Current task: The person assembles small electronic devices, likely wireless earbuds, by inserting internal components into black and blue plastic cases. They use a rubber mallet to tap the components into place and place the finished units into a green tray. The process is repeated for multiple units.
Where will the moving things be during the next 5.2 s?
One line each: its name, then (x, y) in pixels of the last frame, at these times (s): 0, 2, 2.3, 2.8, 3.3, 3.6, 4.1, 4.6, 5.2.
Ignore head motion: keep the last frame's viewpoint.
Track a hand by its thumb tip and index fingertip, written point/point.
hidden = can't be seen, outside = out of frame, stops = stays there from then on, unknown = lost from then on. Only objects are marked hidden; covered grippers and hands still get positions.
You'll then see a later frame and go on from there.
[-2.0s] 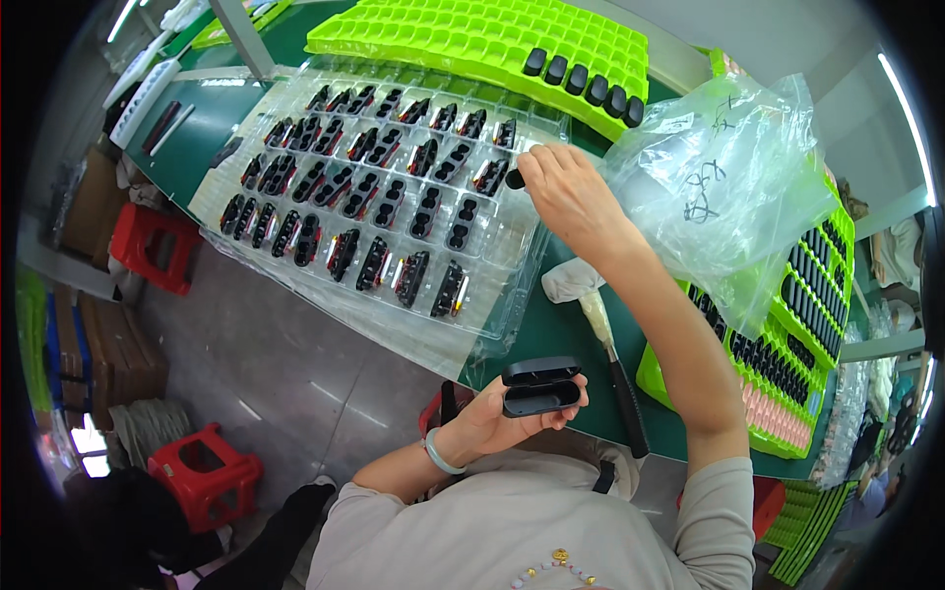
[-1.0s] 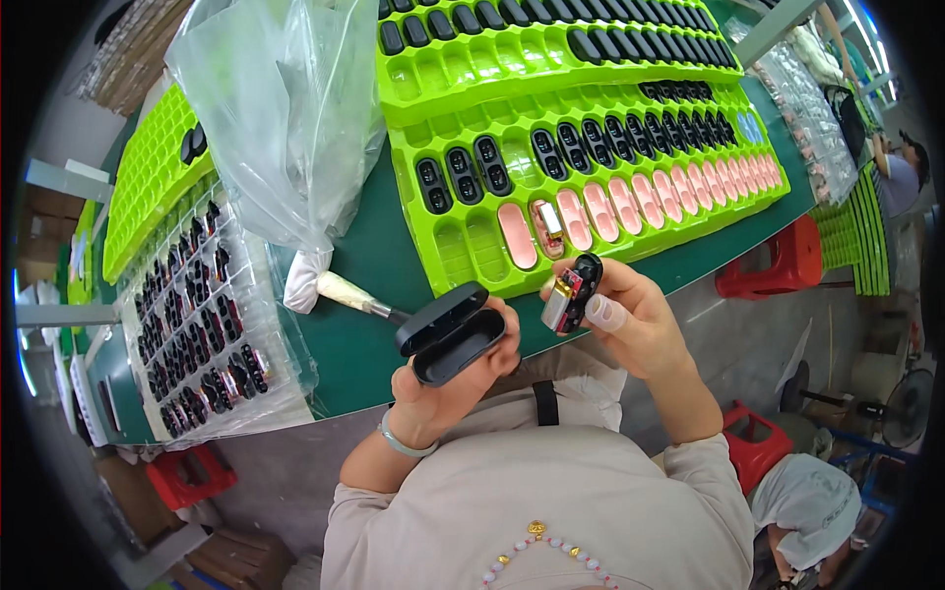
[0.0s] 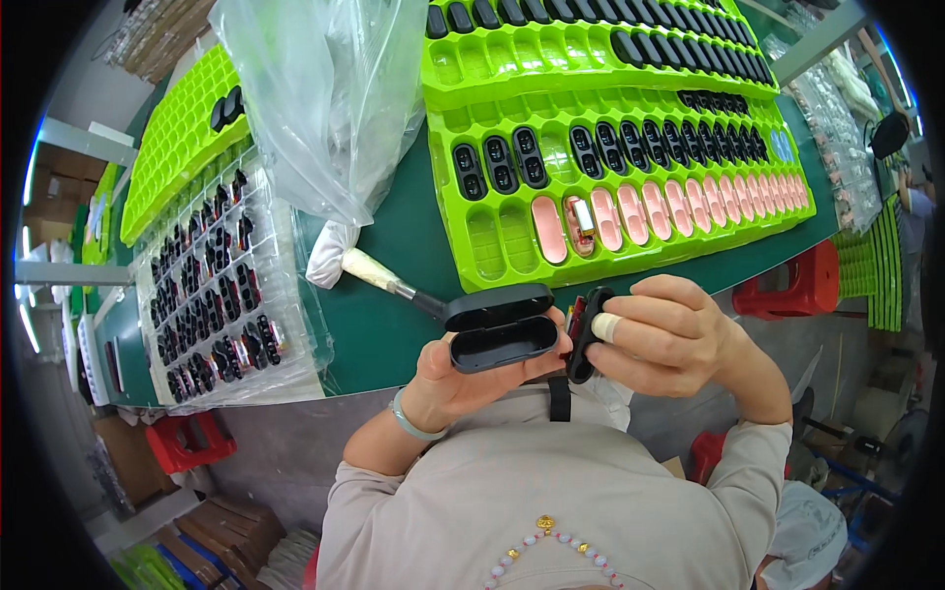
black earbud case shell: (502, 329) (499, 322) (504, 336) (514, 337) (504, 340) (508, 340) (514, 332) (517, 334) (536, 331)
black insert with battery: (586, 333) (580, 303) (597, 329) (602, 352) (532, 361) (524, 356) (518, 354) (519, 357) (537, 351)
left hand: (405, 358)/(543, 298) (470, 370)/(539, 283) (471, 388)/(547, 290) (478, 394)/(558, 305) (480, 392)/(549, 306) (481, 401)/(546, 308) (489, 389)/(551, 298) (483, 382)/(561, 307) (491, 371)/(575, 318)
right hand: (616, 350)/(605, 351) (594, 329)/(600, 282) (602, 337)/(604, 318) (603, 354)/(608, 352) (559, 381)/(532, 372) (559, 383)/(525, 364) (558, 380)/(520, 348) (543, 380)/(515, 349) (570, 376)/(538, 347)

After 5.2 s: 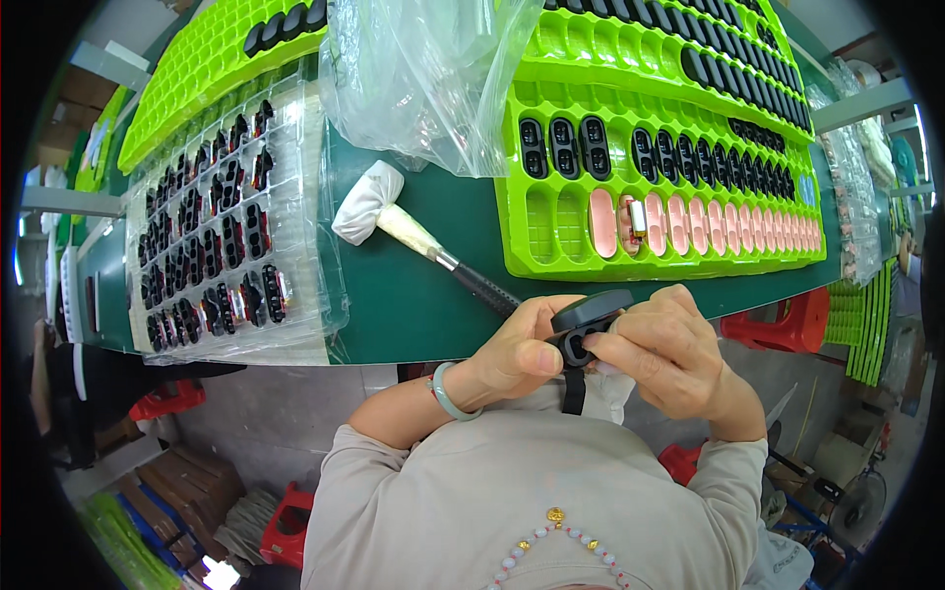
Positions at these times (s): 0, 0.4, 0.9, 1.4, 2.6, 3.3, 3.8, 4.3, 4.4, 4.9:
black earbud case shell: (591, 323) (594, 336) (594, 341) (605, 349) (602, 379) (609, 344) (664, 367) (653, 388) (631, 372) (615, 346)
black insert with battery: (589, 344) (594, 352) (594, 359) (599, 368) (607, 399) (602, 362) (663, 382) (647, 397) hidden hidden
left hand: (551, 360)/(619, 315) (552, 372)/(620, 325) (553, 379)/(621, 331) (568, 396)/(628, 338) (558, 426)/(634, 357) (579, 381)/(640, 337) (646, 369)/(642, 395) (645, 392)/(645, 384) (628, 371)/(629, 364) (613, 348)/(610, 327)
right hand: (615, 372)/(599, 339) (614, 375)/(603, 348) (614, 380)/(601, 360) (617, 391)/(608, 366) (612, 407)/(602, 400) (613, 373)/(606, 358) (657, 398)/(674, 392) (658, 399)/(651, 383) (634, 381)/(630, 366) (613, 355)/(612, 341)

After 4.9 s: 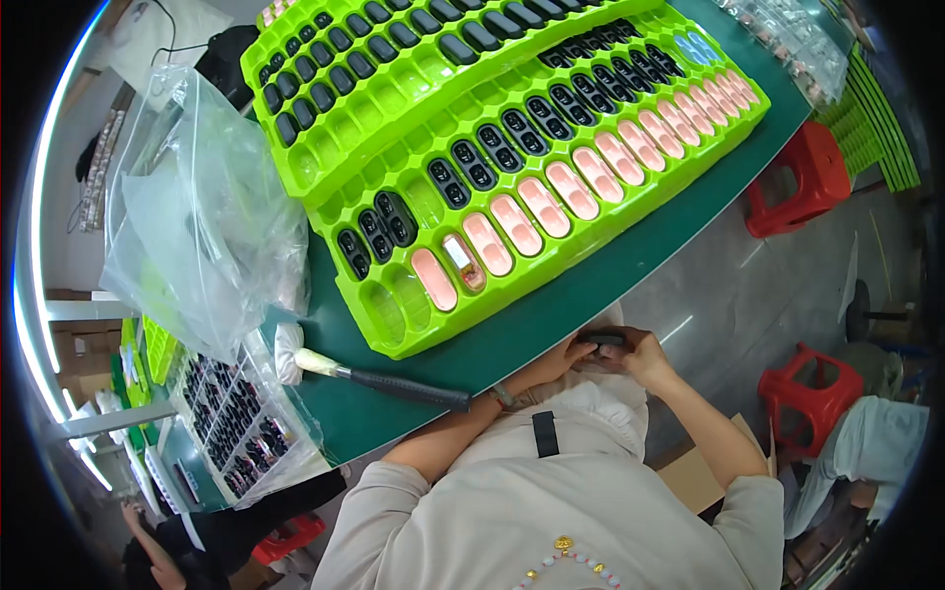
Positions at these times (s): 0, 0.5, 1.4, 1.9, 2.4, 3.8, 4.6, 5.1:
black earbud case shell: (601, 341) (605, 355) (615, 393) (490, 420) (359, 425) (362, 413) (371, 414) (337, 454)
black insert with battery: hidden hidden (603, 395) (491, 433) (364, 426) (376, 429) (376, 419) (343, 460)
mallet with white wrapped head: (343, 372) (343, 372) (343, 372) (343, 372) (342, 358) (427, 443) (427, 457) (351, 366)
left hand: (593, 347)/(585, 326) (577, 347)/(574, 324) (605, 411)/(606, 371) (499, 443)/(432, 388) (387, 427)/(337, 436) (399, 429)/(347, 428) (400, 425)/(356, 430) (363, 470)/(316, 455)
right hand: (605, 349)/(601, 335) (592, 340)/(596, 330) (619, 405)/(608, 388) (498, 437)/(514, 382) (362, 369)/(319, 340) (432, 454)/(405, 429) (411, 457)/(406, 425) (366, 375)/(321, 356)

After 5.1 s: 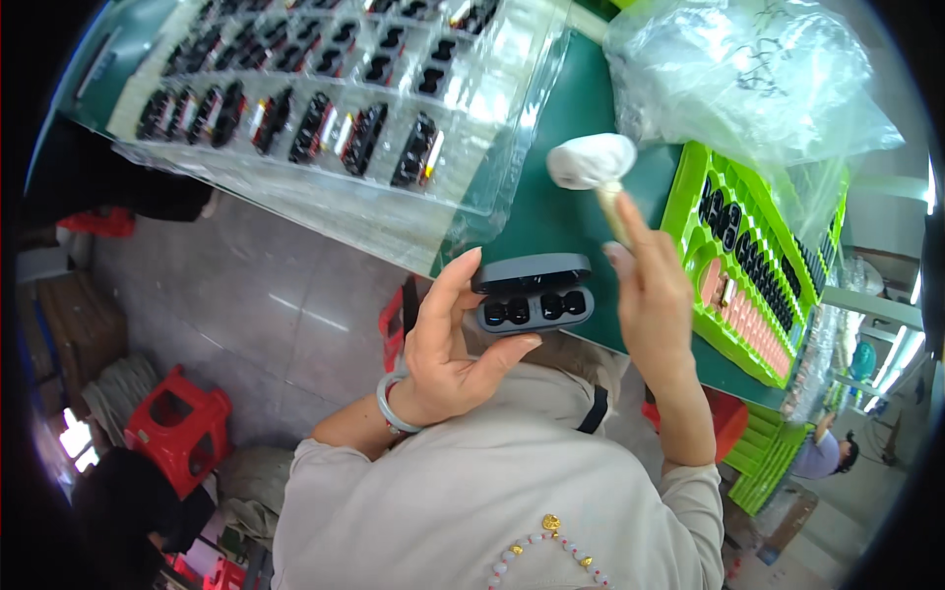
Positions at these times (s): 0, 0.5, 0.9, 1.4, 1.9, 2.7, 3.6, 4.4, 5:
black earbud case shell: (533, 292) (616, 312) (614, 299) outside hidden hidden hidden hidden hidden
blue earbud case shell: hidden hidden hidden (234, 93) (234, 93) (234, 93) (234, 93) (234, 93) (182, 108)
left hand: (533, 338)/(474, 251) (601, 340)/(567, 208) (596, 320)/(599, 234) outside outside outside outside outside (171, 102)/(174, 84)
right hand: (614, 258)/(627, 201) (734, 361)/(729, 263) (701, 398)/(711, 329) (683, 338)/(677, 322) unknown

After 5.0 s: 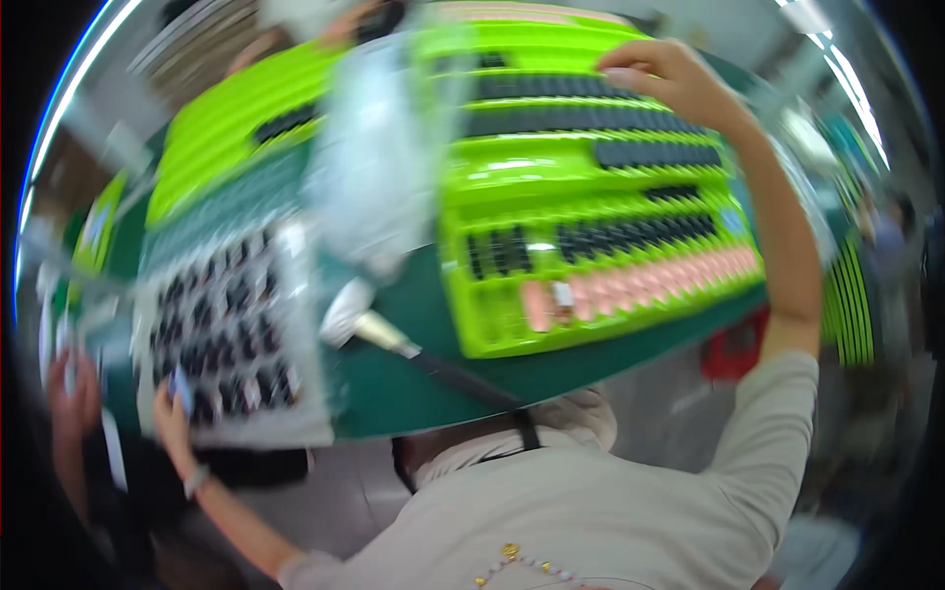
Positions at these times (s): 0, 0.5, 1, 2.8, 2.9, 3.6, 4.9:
blue earbud case shell: (182, 391) (163, 386) (180, 367) (341, 290) (344, 296) (519, 274) (553, 263)
clear plastic tray of white parts: (801, 212) (801, 212) (801, 212) (783, 199) (777, 194) (798, 201) hidden
left hand: (173, 390)/(167, 377) (155, 381)/(155, 366) (171, 366)/(171, 348) (319, 312)/(333, 310) (324, 314)/(339, 309) (492, 277)/(493, 263) (562, 267)/(552, 264)
right hand: (627, 77)/(620, 67) (756, 224)/(758, 215) (732, 231)/(741, 230) (858, 217)/(852, 216) (859, 216)/(854, 216) (833, 269)/(835, 263) unknown

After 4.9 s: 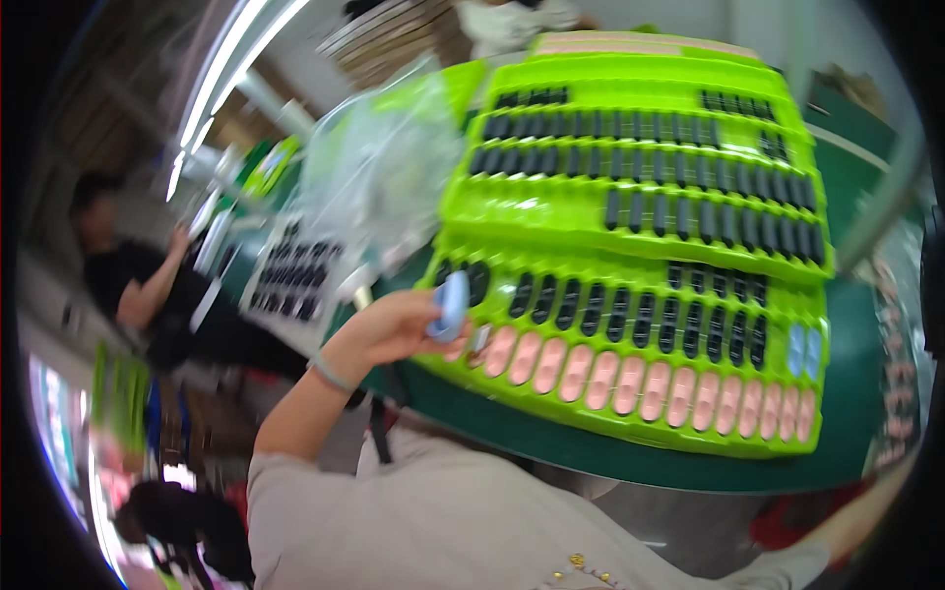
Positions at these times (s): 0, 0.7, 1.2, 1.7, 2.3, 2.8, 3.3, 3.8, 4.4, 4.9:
blue earbud case shell: (450, 305) (387, 306) (307, 293) (273, 320) (302, 332) (306, 339) (303, 344) (304, 337) (323, 348) (325, 350)
blue insert with battery: hidden hidden hidden (270, 302) (326, 315) (332, 325) stops
left hand: (440, 309)/(464, 308) (380, 311)/(396, 294) (301, 302)/(312, 288) (271, 326)/(275, 320) (303, 344)/(297, 323) (309, 353)/(292, 322) (280, 353)/(325, 322) (281, 339)/(324, 319) (305, 337)/(346, 333) (309, 333)/(348, 327)

